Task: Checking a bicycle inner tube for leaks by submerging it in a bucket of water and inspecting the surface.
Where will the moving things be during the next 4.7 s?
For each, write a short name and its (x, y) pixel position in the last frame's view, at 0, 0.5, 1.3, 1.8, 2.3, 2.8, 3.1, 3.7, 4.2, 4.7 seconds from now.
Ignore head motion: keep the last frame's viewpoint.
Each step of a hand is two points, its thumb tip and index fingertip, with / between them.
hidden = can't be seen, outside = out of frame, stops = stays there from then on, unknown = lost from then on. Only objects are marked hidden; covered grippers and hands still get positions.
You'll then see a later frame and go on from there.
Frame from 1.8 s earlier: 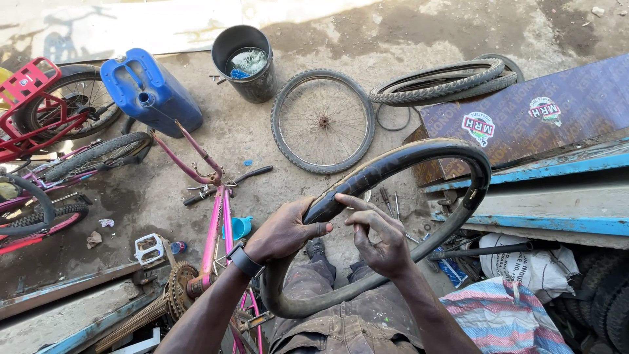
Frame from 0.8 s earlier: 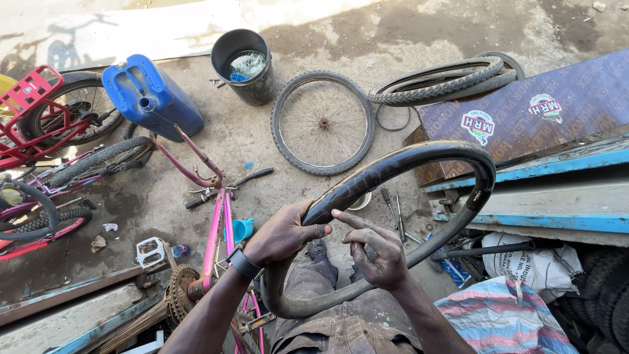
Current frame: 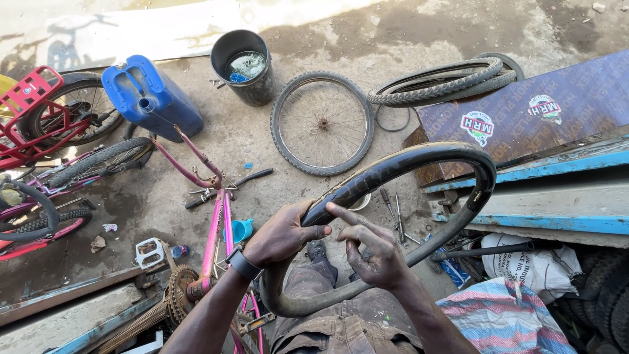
black bicycle inner tube: (379, 172) (380, 174) (381, 172) (381, 167) (380, 166) (380, 170) (385, 172) (431, 157) (413, 175) (401, 154)
left hand: (338, 227)/(331, 219) (334, 233)/(330, 218) (336, 230)/(332, 220) (329, 222)/(324, 221) (328, 222)/(323, 222) (330, 228)/(322, 226) (335, 231)/(327, 226) (355, 220)/(352, 205) (370, 230)/(357, 200) (311, 216)/(289, 185)
right hand: (345, 241)/(334, 241) (356, 235)/(345, 238) (354, 244)/(344, 247) (362, 232)/(352, 233) (358, 233)/(347, 233) (382, 228)/(369, 225) (417, 214)/(390, 193) (395, 220)/(373, 197) (433, 181)/(395, 160) (368, 169)/(341, 154)

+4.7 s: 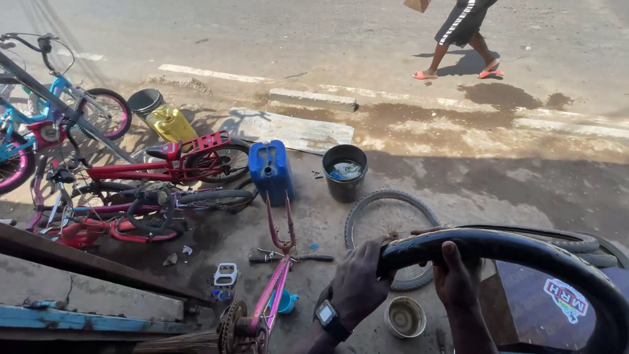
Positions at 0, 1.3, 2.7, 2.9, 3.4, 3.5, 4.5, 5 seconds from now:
black bicycle inner tube: (472, 243) (493, 285) (479, 294) (460, 299) (495, 306) (495, 308) (473, 295) (470, 298)
left hand: (395, 266)/(388, 238) (449, 343)/(431, 336) (430, 351)/(418, 337) (430, 351)/(419, 337) outside/(426, 352) outside outside/(419, 340) outside/(415, 340)
right hand: (447, 243)/(428, 233) (475, 275)/(470, 287) (479, 315)/(452, 337) (551, 291)/(493, 282) (474, 275)/(424, 266) (477, 279)/(427, 271) (479, 311)/(467, 315) (495, 291)/(449, 281)

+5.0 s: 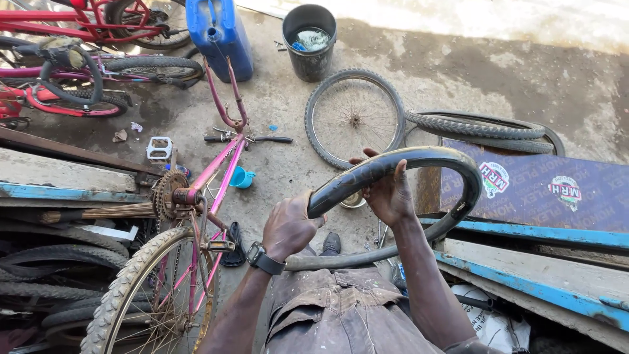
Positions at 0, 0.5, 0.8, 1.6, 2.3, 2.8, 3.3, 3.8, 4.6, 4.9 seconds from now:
black bicycle inner tube: (378, 166) (386, 166) (381, 162) (371, 143) (382, 157) (348, 181) (355, 171) (381, 155) (383, 154) (382, 165)
left hand: (322, 220)/(317, 203) (319, 198)/(317, 165) (321, 202)/(322, 179) (319, 200)/(313, 181) (329, 216)/(323, 200) (327, 215)/(321, 198) (328, 211)/(323, 189) (329, 214)/(322, 195) (337, 227)/(324, 210) (341, 224)/(329, 209)
right hand: (406, 159)/(367, 151) (402, 154)/(378, 155) (376, 165)/(358, 167) (379, 148)/(329, 136) (362, 133)/(341, 123) (397, 123)/(375, 109) (386, 136)/(368, 122) (322, 143)/(317, 129) (329, 160)/(322, 149) (331, 168)/(321, 157)

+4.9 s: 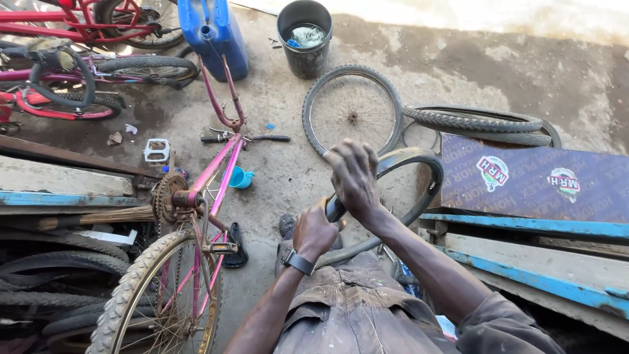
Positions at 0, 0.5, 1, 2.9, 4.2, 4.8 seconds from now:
black bicycle inner tube: (387, 162) (400, 144) (359, 158) (416, 174) outside outside
left hand: (347, 223)/(334, 208) (355, 223)/(341, 207) (345, 214)/(333, 197) (330, 202)/(337, 176) outside outside
right hand: (336, 166)/(325, 155) (353, 160)/(344, 149) (364, 157)/(368, 137) (358, 298)/(355, 291) outside outside

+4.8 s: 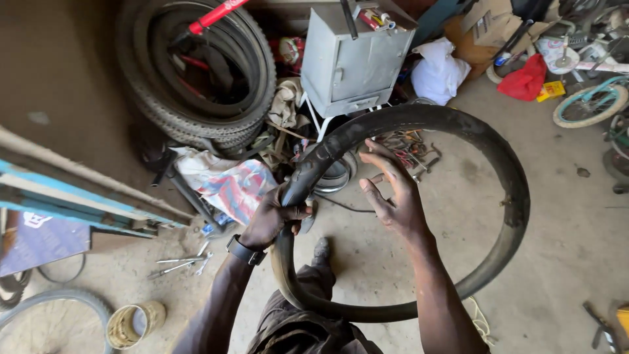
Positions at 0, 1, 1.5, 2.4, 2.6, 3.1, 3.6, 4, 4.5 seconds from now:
black bicycle inner tube: (354, 133) (525, 102) (541, 99) (395, 57) (379, 71) (410, 121) (403, 183) (403, 227) (398, 312)
sandpaper-wrapped cylindrical tool: (384, 20) (384, 20) (384, 20) (393, 19) (380, 15) (383, 20) (395, 17) (375, 136) (380, 269)
left hand: (315, 211)/(308, 199) (503, 151)/(491, 152) (510, 149)/(492, 142) (405, 121)/(389, 118) (412, 130)/(395, 129) (455, 156)/(445, 164) (453, 214)/(445, 224) (459, 250)/(446, 254) (475, 303)/(451, 313)
right hand: (364, 177)/(362, 153) (493, 133)/(469, 121) (490, 113)/(466, 110) (408, 5)/(406, 4) (396, 10)/(396, 1) (405, 16)/(402, 10) (411, 9)/(403, 11) (432, 142)/(413, 149) (467, 284)/(434, 288)

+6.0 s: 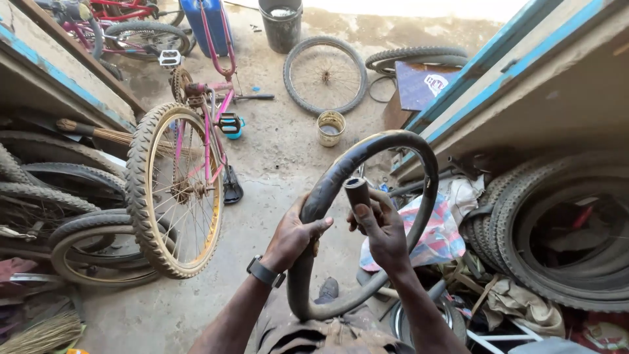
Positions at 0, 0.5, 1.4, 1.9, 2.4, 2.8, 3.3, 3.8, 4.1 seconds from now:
black bicycle inner tube: (352, 158) (315, 102) (364, 83) (395, 59) (394, 49) (369, 30) (363, 14) (360, 20) (361, 13)
sandpaper-wrapped cylindrical tool: (360, 200) (294, 127) (341, 106) (393, 93) (387, 67) (362, 49) (337, 30) (340, 33) (338, 23)
left hand: (331, 217)/(321, 191) (288, 155)/(289, 145) (329, 134)/(328, 129) (364, 103)/(365, 100) (360, 86)/(361, 83) (338, 65)/(340, 63) (321, 52)/(329, 49) stops
right hand: (359, 206)/(358, 189) (283, 134)/(295, 122) (337, 107)/(344, 97) (395, 92)/(392, 87) (375, 73)/(381, 57) (357, 53)/(359, 39) (336, 34)/(334, 25) (339, 32)/(340, 22) (334, 29)/(336, 20)

